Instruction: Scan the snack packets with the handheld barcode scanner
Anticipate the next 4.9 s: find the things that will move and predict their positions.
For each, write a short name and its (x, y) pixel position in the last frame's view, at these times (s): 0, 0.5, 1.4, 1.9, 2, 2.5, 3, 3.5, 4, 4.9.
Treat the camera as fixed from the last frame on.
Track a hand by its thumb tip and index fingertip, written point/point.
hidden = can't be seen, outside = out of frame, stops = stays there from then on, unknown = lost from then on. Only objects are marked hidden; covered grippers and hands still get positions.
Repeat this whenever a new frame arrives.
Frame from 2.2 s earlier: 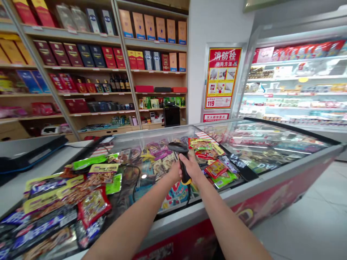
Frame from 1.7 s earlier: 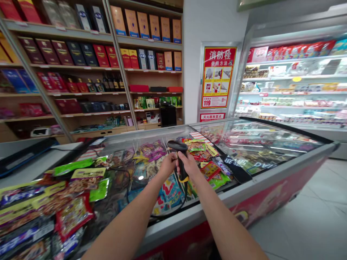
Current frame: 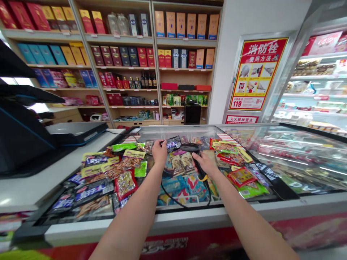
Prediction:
black and yellow barcode scanner: (194, 152) (149, 158) (191, 150) (228, 155) (231, 155) (215, 154) (213, 156) (203, 152) (146, 156) (161, 152)
black and purple snack packet: (172, 144) (119, 153) (102, 176) stops
red snack packet: (242, 176) (242, 176) (242, 176) (242, 176) (232, 170) (192, 143) (192, 141) (183, 136) (120, 147) (107, 153)
left hand: (164, 142)/(164, 142) (110, 149)/(110, 149) (180, 154)/(182, 151) unknown
right hand: (190, 153)/(193, 159) (145, 160)/(150, 164) (187, 151)/(190, 156) (224, 155)/(223, 162) (228, 155)/(225, 164) (212, 153)/(213, 159) (211, 157)/(212, 163) (200, 153)/(203, 158) (141, 160)/(146, 162) (156, 155)/(160, 159)

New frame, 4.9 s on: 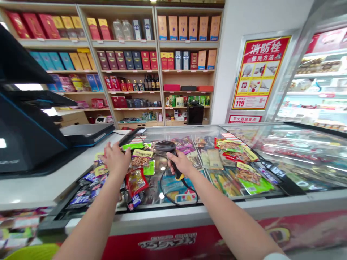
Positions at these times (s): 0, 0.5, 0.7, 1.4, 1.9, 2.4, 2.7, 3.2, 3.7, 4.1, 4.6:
black and yellow barcode scanner: (169, 150) (221, 149) (236, 151) (219, 147) (217, 152) (215, 153) (202, 149) (145, 155) (165, 147) (219, 139) (238, 143)
red snack packet: (120, 151) (113, 154) stops
yellow-topped snack packet: (249, 173) (249, 173) (249, 173) (194, 140) (194, 140) (194, 141) (177, 138) (122, 150) (116, 157) stops
large green snack packet: (258, 186) (258, 186) (258, 186) (258, 186) (258, 186) (258, 186) (258, 186) (258, 186) (258, 186) (258, 186) (230, 166)
left hand: (131, 148)/(123, 143) (219, 154)/(215, 162) unknown
right hand: (166, 153)/(169, 157) (218, 150)/(216, 157) (233, 151)/(231, 157) (215, 147)/(216, 153) (214, 152)/(216, 157) (213, 152)/(215, 158) (198, 149)/(201, 155) (141, 156)/(147, 161) (161, 147)/(165, 152) (215, 138)/(216, 146) (236, 141)/(233, 151)

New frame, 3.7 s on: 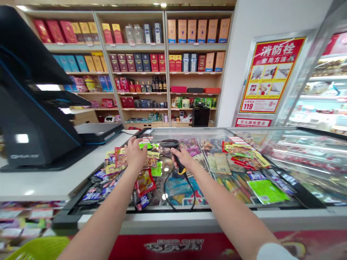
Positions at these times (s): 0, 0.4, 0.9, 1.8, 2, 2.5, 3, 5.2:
black and yellow barcode scanner: (173, 148) (229, 142) (249, 147) (219, 152) (217, 153) (218, 152) (187, 150) (239, 145)
large green snack packet: (268, 191) (268, 191) (238, 170) (202, 145) (201, 144) (201, 146) (152, 144) (131, 152)
left hand: (146, 146)/(144, 142) (227, 167)/(227, 167) (237, 168)/(236, 168) (192, 141)/(192, 143) (191, 141)/(191, 143) (191, 141)/(191, 143) (140, 138)/(140, 140) unknown
right hand: (170, 149)/(173, 153) (225, 141)/(225, 150) (247, 145)/(243, 155) (216, 152)/(217, 156) (215, 154)/(218, 158) (216, 152)/(218, 158) (185, 150)/(188, 155) (237, 145)/(235, 150)

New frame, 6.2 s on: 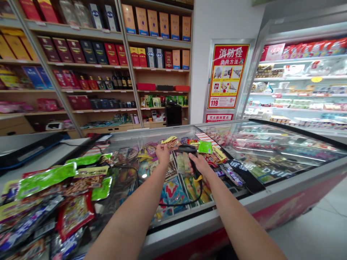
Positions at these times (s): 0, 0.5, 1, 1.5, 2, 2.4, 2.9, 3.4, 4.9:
black and yellow barcode scanner: (190, 153) (172, 156) (111, 169) (117, 168) (187, 150) (210, 147) (209, 146) (198, 153) (173, 156)
yellow-topped snack packet: (171, 144) (146, 147) (50, 176) stops
small green snack packet: (205, 147) (205, 147) (205, 147) (205, 147) (205, 147) (201, 147) (198, 140) (177, 148) (160, 148)
left hand: (166, 144)/(165, 147) (140, 147)/(139, 151) (42, 174)/(38, 180) (60, 167)/(58, 161) (170, 155)/(169, 154) (199, 144)/(194, 146) (196, 144)/(194, 142) (169, 145)/(169, 146) (152, 145)/(152, 146)
right hand: (187, 153)/(189, 159) (169, 157)/(172, 162) (104, 173)/(115, 176) (109, 171)/(119, 174) (183, 150)/(186, 156) (206, 147)/(206, 153) (205, 147)/(206, 153) (196, 153)/(198, 158) (171, 156)/(173, 159)

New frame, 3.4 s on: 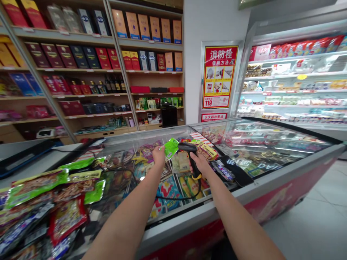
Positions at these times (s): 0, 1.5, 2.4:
black and yellow barcode scanner: (190, 152) (167, 156) (98, 178)
small green snack packet: (171, 148) (154, 149) (68, 181)
left hand: (164, 146)/(164, 146) (146, 147)/(147, 148) (50, 181)/(53, 179)
right hand: (188, 152)/(190, 156) (164, 156)/(167, 159) (91, 181)/(103, 183)

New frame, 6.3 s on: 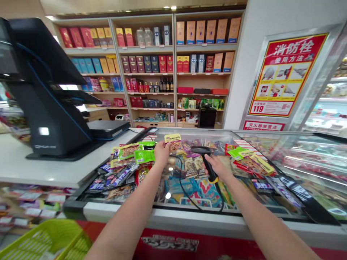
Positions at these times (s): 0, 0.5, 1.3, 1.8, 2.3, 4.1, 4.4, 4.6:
black and yellow barcode scanner: (204, 155) (155, 155) (211, 147) (249, 151) (247, 150) (222, 151) stops
yellow-topped snack packet: (174, 142) (134, 148) (138, 158) stops
left hand: (169, 143)/(170, 144) (129, 149)/(128, 149) (180, 148)/(179, 144) (238, 154)/(238, 156) (231, 150)/(229, 151) (197, 142)/(194, 143) unknown
right hand: (203, 154)/(204, 160) (153, 157)/(157, 161) (208, 146)/(209, 153) (246, 152)/(243, 157) (245, 151)/(242, 157) (220, 150)/(221, 157) stops

